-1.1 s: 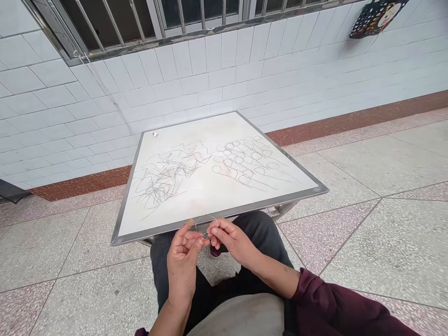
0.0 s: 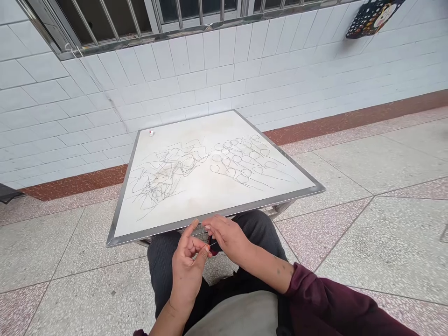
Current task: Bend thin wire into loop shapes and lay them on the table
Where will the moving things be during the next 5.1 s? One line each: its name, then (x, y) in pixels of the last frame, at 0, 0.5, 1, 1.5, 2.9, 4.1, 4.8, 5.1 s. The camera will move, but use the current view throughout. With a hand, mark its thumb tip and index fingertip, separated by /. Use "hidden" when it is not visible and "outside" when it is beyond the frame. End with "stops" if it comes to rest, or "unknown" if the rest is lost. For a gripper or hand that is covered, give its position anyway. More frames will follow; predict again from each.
thin wire with a looped end: (205, 233) (205, 232) (204, 232) (195, 229) (194, 231) (197, 229) (200, 231) (201, 231)
left hand: (208, 245)/(196, 223) (208, 244)/(194, 223) (209, 244)/(196, 224) (192, 239)/(177, 225) (192, 241)/(178, 223) (196, 238)/(185, 222) (204, 244)/(192, 223) (204, 245)/(194, 225)
right hand: (211, 228)/(201, 228) (206, 224)/(203, 222) (209, 222)/(203, 222) (205, 224)/(204, 226) (206, 227)/(204, 226) (204, 229)/(201, 219) stops

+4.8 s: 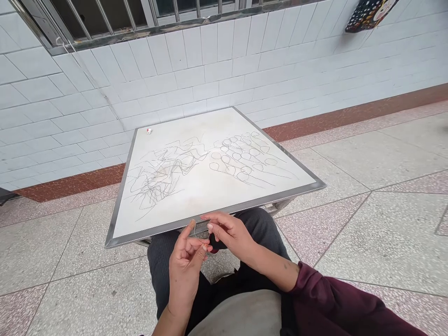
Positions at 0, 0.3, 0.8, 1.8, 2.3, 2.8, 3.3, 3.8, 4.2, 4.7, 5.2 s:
thin wire with a looped end: (201, 231) (202, 231) (204, 233) (198, 233) (199, 234) (200, 236) (192, 239) (191, 241) (185, 242) (173, 244) (182, 243)
left hand: (205, 244)/(193, 223) (206, 245)/(194, 225) (207, 245)/(191, 223) (203, 245)/(187, 224) (204, 245)/(188, 223) (205, 246)/(185, 223) (193, 243)/(170, 225) (190, 243)/(175, 227) (182, 242)/(170, 228) (163, 240)/(147, 227) (179, 240)/(160, 225)
right hand: (209, 226)/(201, 219) (208, 228)/(201, 220) (208, 229)/(200, 225) (204, 240)/(201, 231) (205, 238)/(199, 230) (208, 229)/(199, 228) (200, 249)/(202, 251) (202, 255)/(197, 254) (203, 255)/(200, 255) (216, 237)/(213, 240) (208, 252)/(203, 254)

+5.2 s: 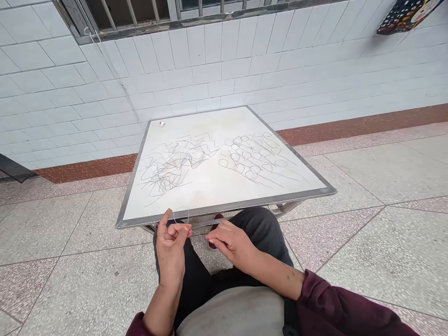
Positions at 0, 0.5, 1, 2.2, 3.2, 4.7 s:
thin wire with a looped end: (189, 229) (193, 228) (194, 228) (204, 230) stops
left hand: (186, 225)/(170, 211) (191, 228)/(175, 211) (193, 228)/(179, 212) (209, 234)/(191, 212) (214, 238)/(200, 216) (207, 229)/(201, 215)
right hand: (213, 239)/(207, 241) (218, 240)/(212, 242) (206, 238)/(207, 236) (207, 235)/(205, 234) stops

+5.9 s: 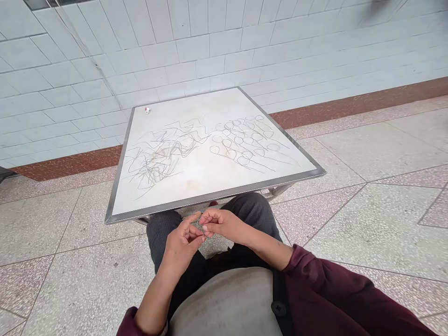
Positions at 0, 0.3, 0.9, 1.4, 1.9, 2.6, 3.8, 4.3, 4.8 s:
thin wire with a looped end: (200, 226) (200, 225) (193, 221) (192, 221) (187, 220) (192, 219) (219, 162) stops
left hand: (205, 236)/(200, 214) (204, 235)/(199, 214) (194, 224)/(186, 212) (193, 223)/(186, 213) (184, 221)/(176, 210) (190, 222)/(181, 209) (206, 190)/(205, 185) (211, 198)/(213, 192) (206, 190)/(210, 184)
right hand: (201, 228)/(202, 225) (201, 227)/(201, 220) (199, 228)/(199, 230) (200, 229)/(200, 231) (203, 233)/(200, 232) (199, 228)/(198, 229) (222, 168)/(220, 170) (221, 182)/(214, 182) (222, 181)/(217, 180)

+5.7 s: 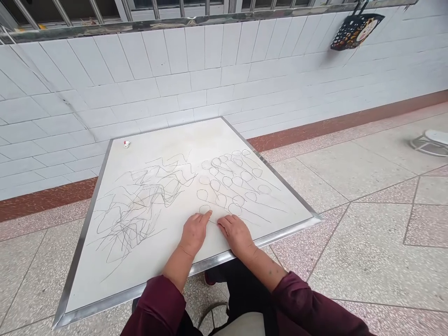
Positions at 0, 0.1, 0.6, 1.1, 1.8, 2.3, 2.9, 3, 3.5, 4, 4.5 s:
thin unlooped wire strand: (113, 270) (113, 270) (113, 270) (113, 270) (113, 270) (114, 273) (117, 271) (116, 273) (107, 280) (118, 279) (123, 302)
left hand: (206, 220)/(213, 213) (206, 220)/(213, 213) (204, 220)/(212, 214) (205, 222)/(212, 212) (115, 281)/(100, 266) (113, 284)/(106, 265) (111, 285)/(106, 269) (105, 287)/(100, 272) (90, 297)/(89, 280) (107, 301)/(118, 280) (127, 314)/(124, 283)
right hand: (219, 223)/(219, 226) (219, 224)/(219, 227) (224, 226)/(222, 230) (224, 227)/(220, 226) (224, 235)/(221, 230) stops

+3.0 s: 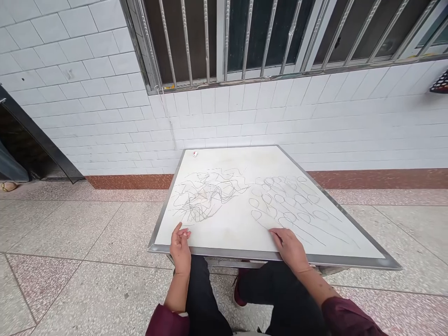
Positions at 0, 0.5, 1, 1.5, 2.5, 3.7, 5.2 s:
thin unlooped wire strand: (188, 229) (186, 227) (192, 230) (190, 249) (189, 262) (212, 300) (229, 279)
left hand: (184, 232)/(180, 223) (180, 231)/(178, 222) (186, 240)/(194, 230) (194, 256)/(192, 238) (187, 270)/(188, 251) (219, 306)/(202, 250) (224, 288)/(229, 262)
right hand: (272, 234)/(270, 232) (273, 233)/(270, 232) (273, 233)/(270, 232) (274, 233)/(271, 232) (274, 234)/(271, 232) (231, 277)/(225, 273) (236, 288)/(231, 293)

